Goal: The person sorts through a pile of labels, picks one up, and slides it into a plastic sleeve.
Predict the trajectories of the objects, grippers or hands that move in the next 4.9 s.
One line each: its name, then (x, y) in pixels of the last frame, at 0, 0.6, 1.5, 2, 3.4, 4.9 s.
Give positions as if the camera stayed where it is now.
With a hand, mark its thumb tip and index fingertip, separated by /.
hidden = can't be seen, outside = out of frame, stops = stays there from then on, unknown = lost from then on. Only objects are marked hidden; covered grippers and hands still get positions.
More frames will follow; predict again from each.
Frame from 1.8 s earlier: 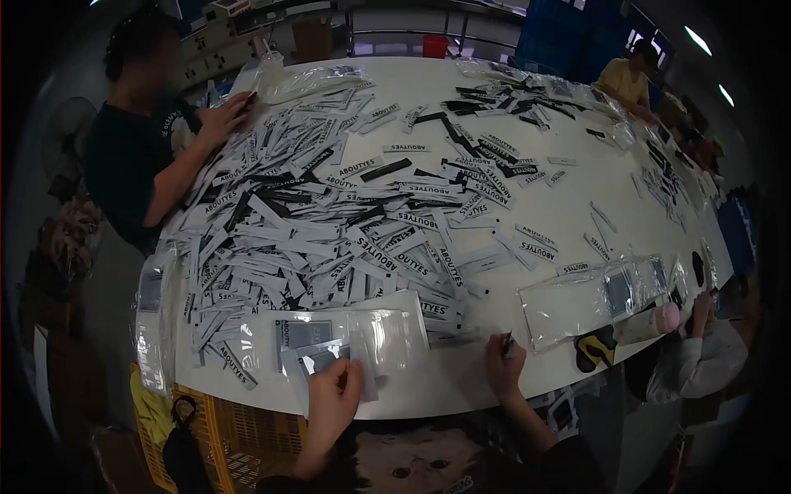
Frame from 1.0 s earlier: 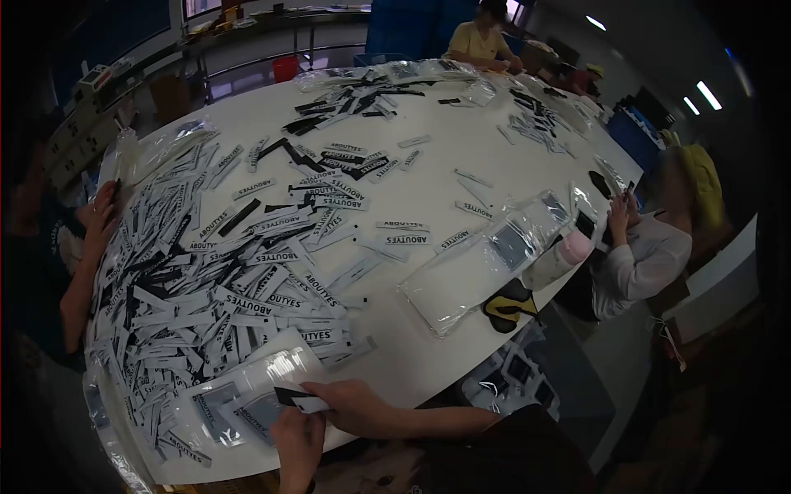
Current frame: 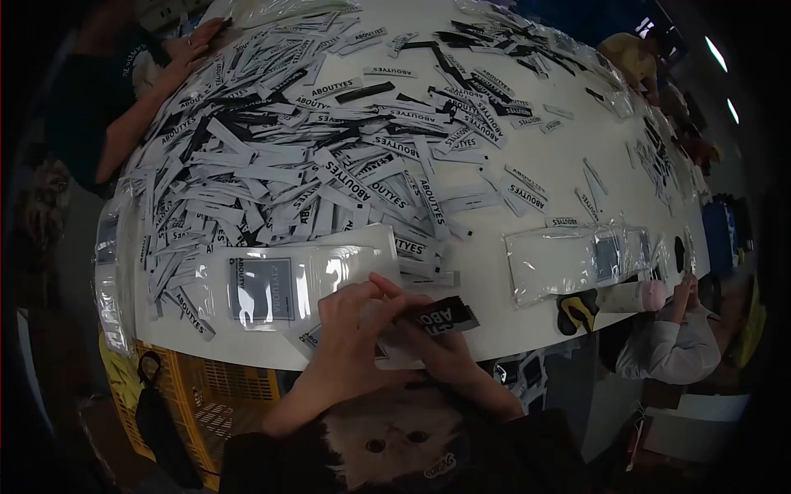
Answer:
clear plastic sleeve with blue-grey print: (356, 342) (377, 359) (387, 361) hidden hidden hidden
black and white label bunch: (438, 317) (389, 354) hidden hidden hidden hidden
clear plastic sleeve with blue-grey print: (307, 287) (307, 287) (307, 287) (307, 287) (291, 287) (359, 323)
black and white label bunch: hidden hidden hidden hidden (516, 314) (444, 310)
left hand: (413, 366)/(402, 304) (372, 337)/(370, 328) (380, 355)/(376, 340) (348, 301)/(313, 261) (306, 294)/(301, 306) (406, 376)/(410, 351)
right hand: (400, 327)/(387, 314) (418, 349)/(401, 338) (403, 355)/(394, 346) (527, 378)/(523, 341) (491, 282)/(485, 287) (412, 334)/(417, 324)

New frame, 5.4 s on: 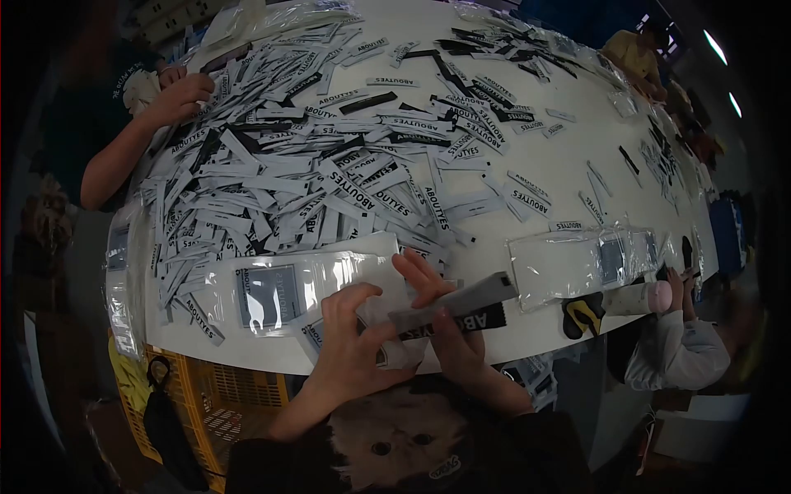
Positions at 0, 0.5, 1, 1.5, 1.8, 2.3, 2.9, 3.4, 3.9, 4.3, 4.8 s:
clear plastic sleeve with blue-grey print: (361, 336) (369, 355) (372, 351) (382, 359) (384, 336) hidden hidden hidden hidden hidden hidden
black and white label bunch: (455, 309) (418, 320) (387, 350) hidden hidden hidden hidden hidden hidden hidden hidden
clear plastic sleeve with blue-grey print: (311, 290) (311, 290) (311, 290) (311, 290) (311, 290) (311, 290) (308, 283) (289, 300) (353, 305) (322, 314) (339, 332)
black and white label bunch: hidden hidden hidden hidden hidden hidden (424, 132) (514, 192) (493, 347) (411, 307) (424, 322)
left hand: (413, 361)/(396, 327) (358, 325)/(358, 320) (356, 330)/(356, 325) (380, 340)/(374, 336) (373, 343)/(367, 335) (349, 308)/(322, 275) (297, 297)/(292, 309) (316, 316)/(314, 321) (385, 335)/(368, 344) (384, 338)/(368, 344) (392, 376)/(387, 357)
right hand: (437, 311)/(414, 301) (445, 307)/(468, 269) (417, 339)/(407, 329) (397, 359)/(398, 349) (406, 352)/(405, 341) (522, 373)/(512, 354) (428, 150)/(428, 133) (501, 168)/(517, 159) (458, 324)/(458, 329) (388, 333)/(382, 324) (392, 345)/(393, 330)

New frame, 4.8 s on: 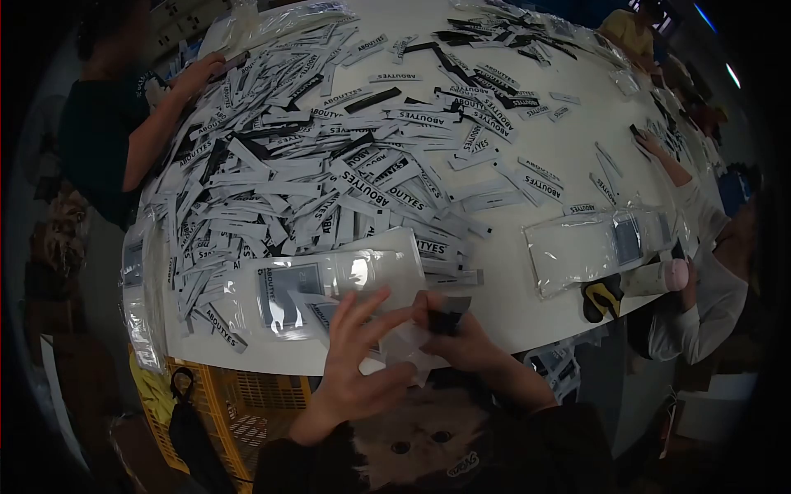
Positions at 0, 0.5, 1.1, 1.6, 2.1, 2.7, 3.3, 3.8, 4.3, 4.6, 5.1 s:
clear plastic sleeve with blue-grey print: (365, 331) (388, 346) (397, 348) (419, 361) (439, 331) hidden hidden hidden hidden hidden hidden
black and white label bunch: (447, 315) (477, 295) (442, 315) hidden hidden hidden hidden hidden hidden hidden hidden
clear plastic sleeve with blue-grey print: (331, 284) (331, 284) (331, 284) (331, 284) (331, 284) (331, 284) (321, 285) (325, 297) (316, 309) (295, 321) (334, 317)
black and white label bunch: hidden hidden hidden hidden hidden (484, 114) (537, 246) (505, 309) (396, 335) (378, 333) (412, 317)
left hand: (419, 371)/(413, 352) (443, 360)/(421, 324) (389, 328)/(389, 325) (406, 344)/(406, 335) (426, 343)/(421, 332) (376, 313)/(344, 291) (351, 311)/(344, 306) (342, 308)/(334, 317) (357, 362)/(342, 367) (361, 351)/(350, 342) (375, 372)/(380, 375)
right hand: (417, 340)/(417, 325) (453, 306)/(442, 286) (437, 308)/(431, 289) (426, 351)/(418, 343) (444, 354)/(442, 348) (486, 125)/(486, 106) (514, 235)/(517, 231) (482, 297)/(484, 319) (373, 360)/(373, 362) (367, 343)/(364, 325) (391, 343)/(387, 318)

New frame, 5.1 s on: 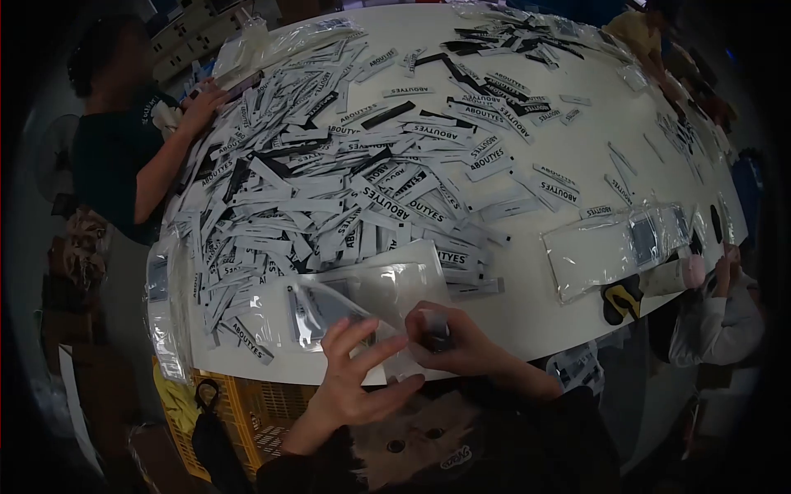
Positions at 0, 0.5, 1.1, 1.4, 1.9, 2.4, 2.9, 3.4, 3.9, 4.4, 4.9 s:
clear plastic sleeve with blue-grey print: (358, 327) (409, 348) (400, 353) (407, 367) (419, 347) (495, 363) hidden hidden hidden hidden hidden
black and white label bunch: (434, 326) (471, 310) (422, 331) (407, 364) hidden hidden hidden hidden hidden hidden hidden
black and white label bunch: hidden hidden hidden hidden hidden hidden hidden hidden (469, 118) (563, 195) (532, 308)
left hand: (399, 379)/(404, 382) (449, 374)/(423, 347) (388, 328)/(390, 328) (408, 345)/(409, 340) (412, 341)/(405, 340) (472, 364)/(474, 353) (380, 314)/(375, 305) (375, 318)/(374, 317) (384, 321)/(374, 317) (398, 321)/(369, 310) (384, 317)/(360, 309)
right hand: (414, 352)/(410, 328) (454, 319)/(438, 313) (462, 308)/(457, 278) (453, 356)/(436, 356) (441, 342)/(440, 335) (510, 358)/(498, 349) (545, 181)/(550, 148) (480, 111)/(493, 105) (468, 136)/(478, 122) (546, 186)/(538, 184) (512, 288)/(508, 301)

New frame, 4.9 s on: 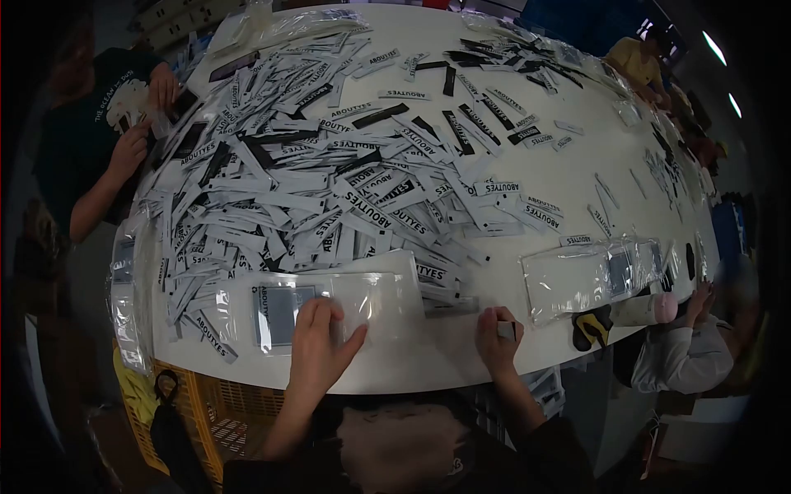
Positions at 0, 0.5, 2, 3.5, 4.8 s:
clear plastic sleeve with blue-grey print: (321, 312) (307, 322) (373, 370) hidden hidden
black and white label bunch: (506, 330) (379, 348) (440, 347) hidden hidden
left hand: (357, 328)/(334, 318) (353, 361)/(344, 362) (365, 350)/(364, 336) (355, 331)/(324, 300) (325, 339)/(326, 344)
right hand: (488, 309)/(482, 321) (362, 351)/(363, 335) (408, 365)/(400, 332) (435, 241)/(425, 216) (461, 338)/(462, 341)

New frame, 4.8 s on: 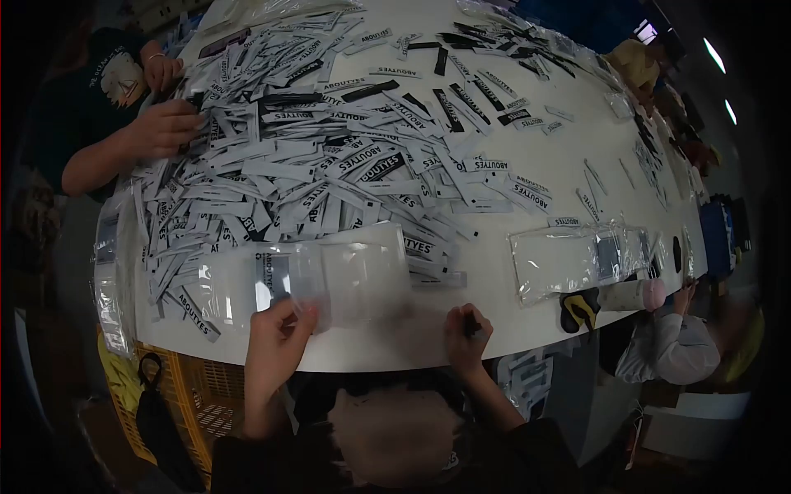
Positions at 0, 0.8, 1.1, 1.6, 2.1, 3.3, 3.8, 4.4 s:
clear plastic sleeve with blue-grey print: (309, 284) (312, 289) (307, 317) (333, 320) (389, 345) (390, 367) (416, 355) hidden
black and white label bunch: (470, 324) (393, 315) (389, 333) (410, 308) (461, 328) (403, 356) hidden hidden
left hand: (311, 311)/(312, 317) (372, 328)/(363, 324) (366, 336)/(363, 329) (371, 357)/(367, 350) (424, 385)/(435, 353) (388, 337)/(387, 330) (400, 341)/(396, 331) (341, 294)/(305, 258)
right hand: (450, 313)/(451, 317) (371, 335)/(369, 302) (382, 347)/(369, 304) (400, 326)/(394, 298) (431, 341)/(435, 330) (425, 352)/(413, 344) (420, 353)/(417, 343) (482, 226)/(481, 206)

